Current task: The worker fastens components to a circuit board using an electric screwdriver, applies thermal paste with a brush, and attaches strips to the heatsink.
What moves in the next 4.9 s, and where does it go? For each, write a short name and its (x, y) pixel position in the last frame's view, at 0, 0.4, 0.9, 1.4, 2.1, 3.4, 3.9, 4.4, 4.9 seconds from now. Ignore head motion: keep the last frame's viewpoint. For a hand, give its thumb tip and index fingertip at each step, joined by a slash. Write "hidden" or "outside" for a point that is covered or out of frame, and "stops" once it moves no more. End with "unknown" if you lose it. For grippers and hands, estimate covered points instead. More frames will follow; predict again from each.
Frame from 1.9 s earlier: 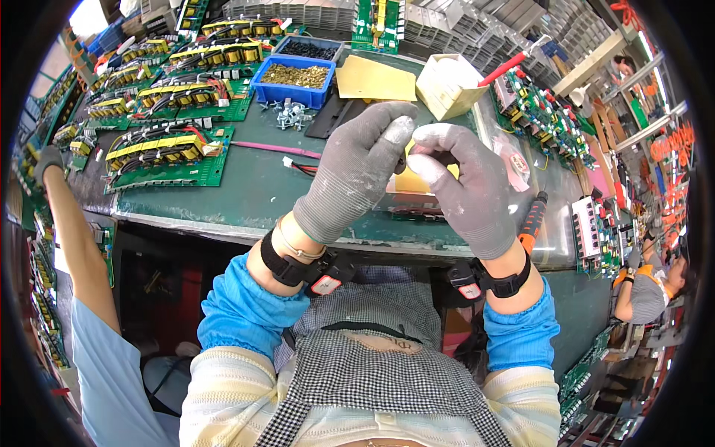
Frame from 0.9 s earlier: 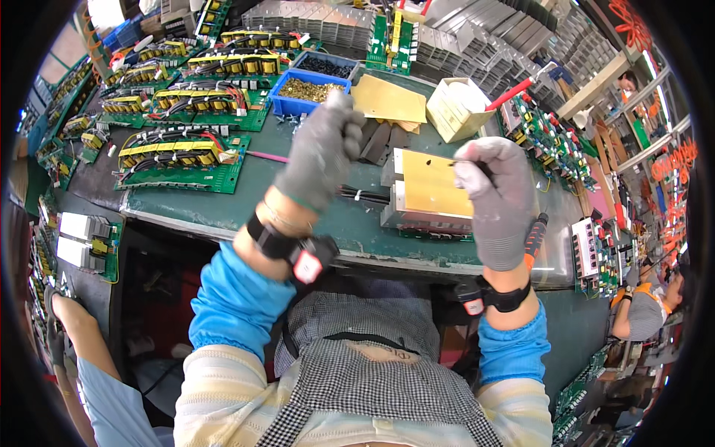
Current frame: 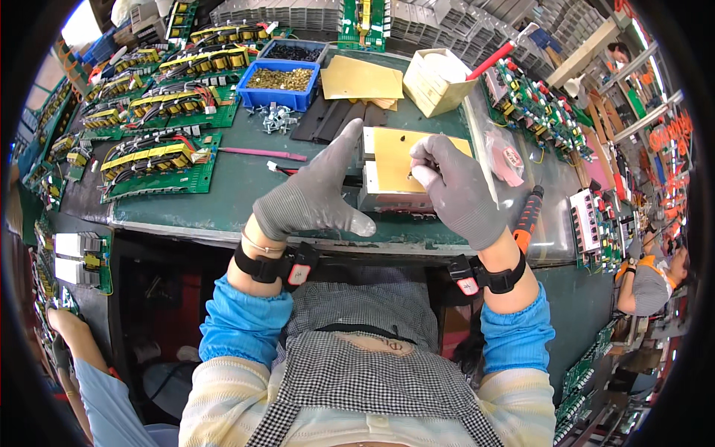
green circuit board with red capacitors: hidden hidden hidden hidden hidden (578, 369) (580, 352) (603, 197) (505, 167)
left hand: (369, 234)/(354, 125) (376, 218)/(354, 120) (376, 214)/(355, 123) (381, 212)/(360, 126) (378, 216)/(361, 124) (333, 159)/(317, 116) (461, 246)/(473, 194) (530, 246)/(528, 200) (437, 223)/(463, 208)
right hand: (420, 166)/(421, 154) (418, 172)/(418, 162) (417, 175)/(418, 166) (445, 165)/(447, 156) (451, 172)/(458, 175) (554, 353)/(561, 367) (574, 361)/(575, 360) (575, 260)/(579, 244) (544, 224)/(495, 188)

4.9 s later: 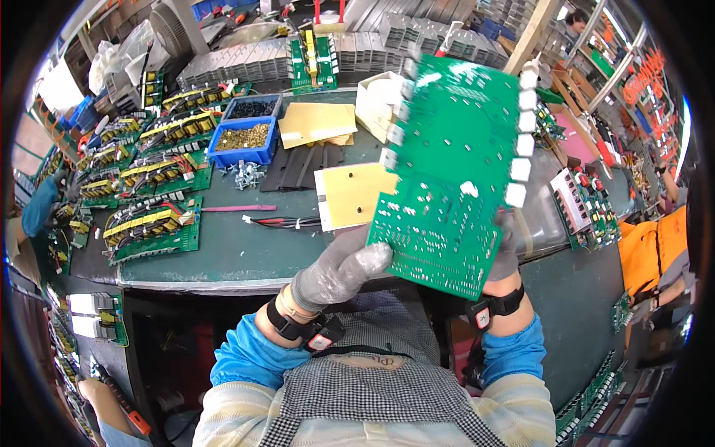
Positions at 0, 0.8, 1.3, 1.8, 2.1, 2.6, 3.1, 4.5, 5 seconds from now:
green circuit board with red capacitors: (449, 173) (527, 150) (389, 188) (387, 193) stops
red and black cable with white connector: (281, 222) (281, 222) hidden hidden hidden hidden hidden (293, 215) (289, 190)
left hand: (382, 244)/(414, 223) (289, 213)/(289, 163) (363, 247)/(336, 144) (361, 242)/(339, 155) (362, 242)/(338, 160) (353, 245)/(335, 160) (347, 235)/(326, 176) (264, 203)/(253, 216) (253, 160)/(272, 157)
right hand: (506, 218)/(453, 195) (532, 212)/(521, 161) (456, 208)/(413, 144) (445, 217)/(406, 154) (439, 238)/(407, 153) (428, 237)/(406, 153) (423, 228)/(398, 146) (381, 221)/(349, 159) (380, 222)/(349, 161)

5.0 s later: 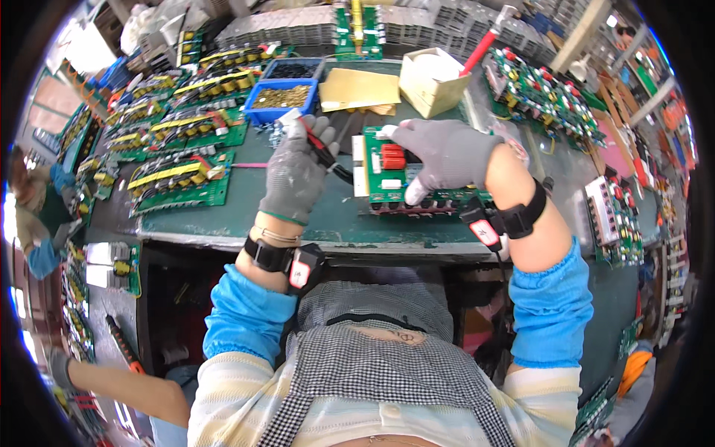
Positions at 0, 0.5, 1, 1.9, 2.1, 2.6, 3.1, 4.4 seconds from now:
red and black cable with white connector: (324, 154) (364, 171) (360, 171) (365, 165) (359, 169) (344, 177) hidden (357, 159)
left hand: (289, 121)/(310, 120) (365, 166)/(369, 165) (351, 165)/(366, 160) (368, 158)/(356, 163) (368, 158)/(362, 149) (363, 168)/(355, 158) (362, 173)/(362, 155) (344, 206)/(335, 164)
right hand: (413, 198)/(388, 131) (412, 200)/(389, 133) (412, 198)/(389, 132) (409, 199)/(387, 131) (411, 198)/(388, 132) (397, 203)/(388, 128) (401, 202)/(393, 125) (386, 204)/(371, 140)

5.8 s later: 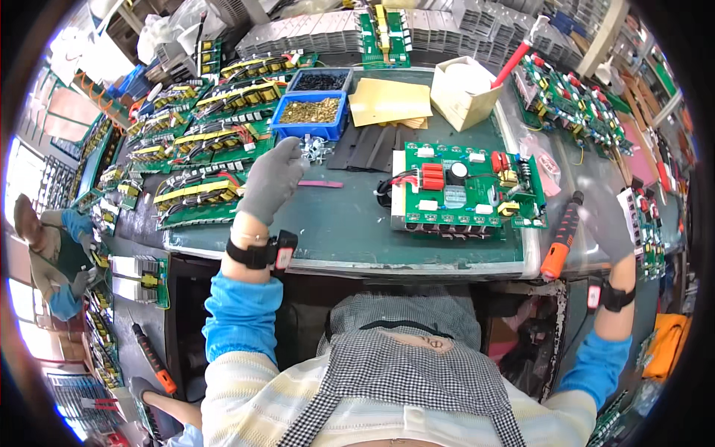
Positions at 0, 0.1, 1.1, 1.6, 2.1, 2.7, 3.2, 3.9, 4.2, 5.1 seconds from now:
orange electric screwdriver: (562, 237) (562, 237) (573, 245) (655, 237) (663, 310) (293, 312) (376, 252) (494, 171) (569, 158) (598, 192)
left hand: (303, 163)/(298, 143) (305, 155)/(301, 141) (311, 101)/(307, 104) (298, 78)/(298, 87) (327, 112)/(342, 110) (339, 182)/(365, 204) (347, 182)/(367, 202) (365, 182)/(380, 194) (368, 124)/(362, 131) (329, 121)/(344, 134)
right hand: (584, 213)/(582, 182) (594, 236)/(585, 207) (585, 229)/(589, 211) (601, 252)/(615, 228) (634, 245)/(676, 198) (508, 211)/(526, 117) (519, 193)/(543, 73) (537, 139)/(530, 118) (607, 141)/(607, 102) (621, 181)/(621, 147)

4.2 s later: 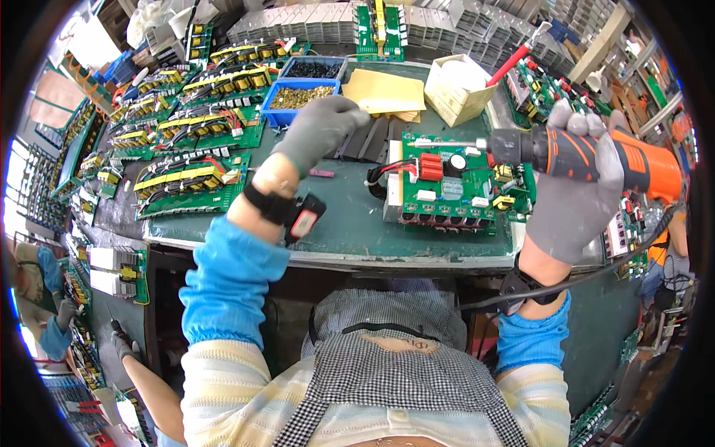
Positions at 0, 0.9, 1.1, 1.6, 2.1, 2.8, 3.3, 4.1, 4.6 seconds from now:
orange electric screwdriver: (587, 158) (602, 188) (602, 190) (596, 183) (562, 119) (548, 104) (464, 43) (507, 39) (523, 90)
black strip: hidden (342, 127) (361, 158) (378, 164) (373, 166) (381, 168) (382, 168) (373, 176) (373, 176)
left hand: (364, 115)/(355, 122) (326, 109)/(339, 123) (352, 135)/(360, 151) (376, 152)/(378, 161) (369, 150)/(380, 154) (380, 149)/(383, 164) (380, 149)/(377, 165) (303, 114)/(350, 128) (360, 177)/(356, 153)
right hand: (608, 145)/(607, 110) (618, 183)/(619, 152) (616, 185)/(615, 149) (606, 180)/(608, 135) (534, 111)/(537, 92) (509, 96)/(532, 54) (427, 68)/(423, 51) (477, 40)/outside (502, 92)/(497, 38)

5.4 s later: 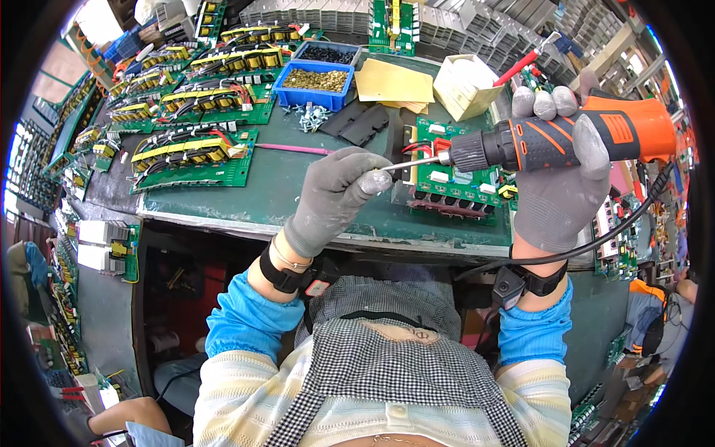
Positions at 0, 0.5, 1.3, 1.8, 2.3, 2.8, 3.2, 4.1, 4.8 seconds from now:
orange electric screwdriver: (567, 140) (569, 145) (555, 136) (573, 141) (550, 104) (457, 57) (454, 48) (561, 290) (515, 271)
green circuit board with red capacitors: (460, 173) (460, 173) (460, 173) (460, 173) (460, 173) (460, 173) (460, 173) (491, 172) (494, 171)
heatsink assembly with yellow insulating sheet: (448, 202) (448, 202) (448, 202) (448, 202) (448, 202) (448, 202) (448, 202) (465, 202) (459, 203)
left hand: (393, 181)/(385, 168) (394, 182)/(386, 165) (398, 198)/(373, 138) (407, 204)/(400, 97) (406, 201)/(414, 110) (405, 197)/(420, 113) (404, 195)/(420, 131) (434, 200)/(481, 141) (453, 200)/(466, 142)
right hand: (580, 132)/(570, 75) (588, 139)/(578, 82) (577, 123)/(572, 85) (565, 140)/(575, 78) (508, 105)/(501, 63) (429, 69)/(413, 50) (413, 70)/(410, 54) (555, 273)/(569, 261) (518, 262)/(518, 252)

